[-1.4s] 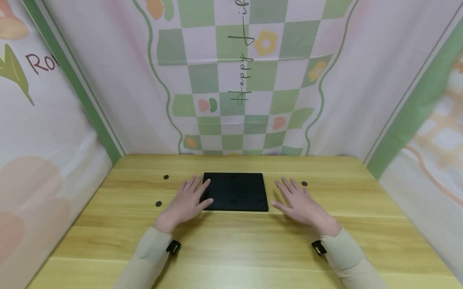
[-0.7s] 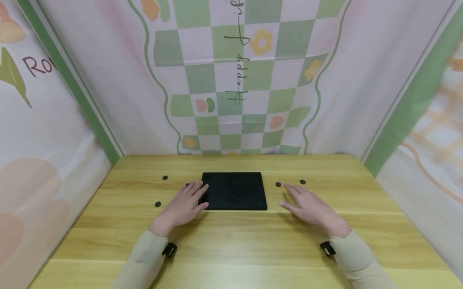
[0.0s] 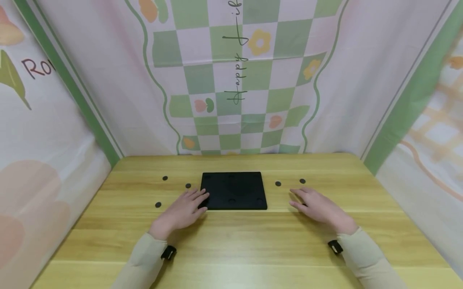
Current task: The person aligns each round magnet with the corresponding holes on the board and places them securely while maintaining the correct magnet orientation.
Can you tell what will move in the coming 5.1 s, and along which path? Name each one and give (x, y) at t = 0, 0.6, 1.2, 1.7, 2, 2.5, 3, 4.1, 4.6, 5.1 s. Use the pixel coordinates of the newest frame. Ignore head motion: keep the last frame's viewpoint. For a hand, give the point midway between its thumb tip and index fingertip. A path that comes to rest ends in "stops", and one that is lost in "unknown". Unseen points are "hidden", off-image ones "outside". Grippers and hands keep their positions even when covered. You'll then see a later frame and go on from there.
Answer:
right hand: (300, 195) (303, 199) (308, 201) (312, 204) stops

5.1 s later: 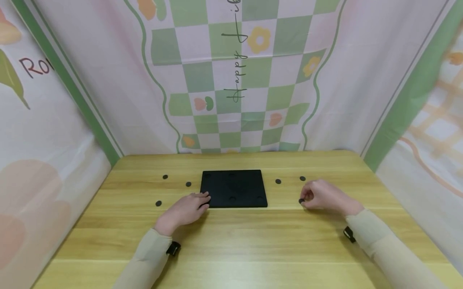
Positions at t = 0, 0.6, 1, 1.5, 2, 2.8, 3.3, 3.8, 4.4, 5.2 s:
small round black magnet: (302, 201) (297, 198) (292, 197) (287, 196) (284, 195) (277, 195) (274, 195) (271, 195) (267, 196) (263, 196)
right hand: (312, 203) (308, 200) (303, 198) (299, 197) (296, 196) (290, 196) (287, 196) (283, 196) (280, 196) (274, 196)

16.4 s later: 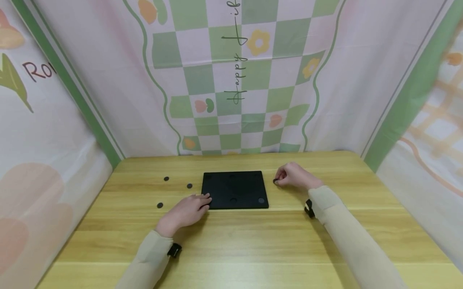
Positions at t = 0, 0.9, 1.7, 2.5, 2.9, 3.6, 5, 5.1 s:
small round black magnet: (276, 181) (272, 179) (270, 178) (265, 176) (263, 175) (261, 174) stops
right hand: (286, 182) (282, 181) (280, 179) (276, 178) (273, 177) (271, 177) (267, 176) (267, 176)

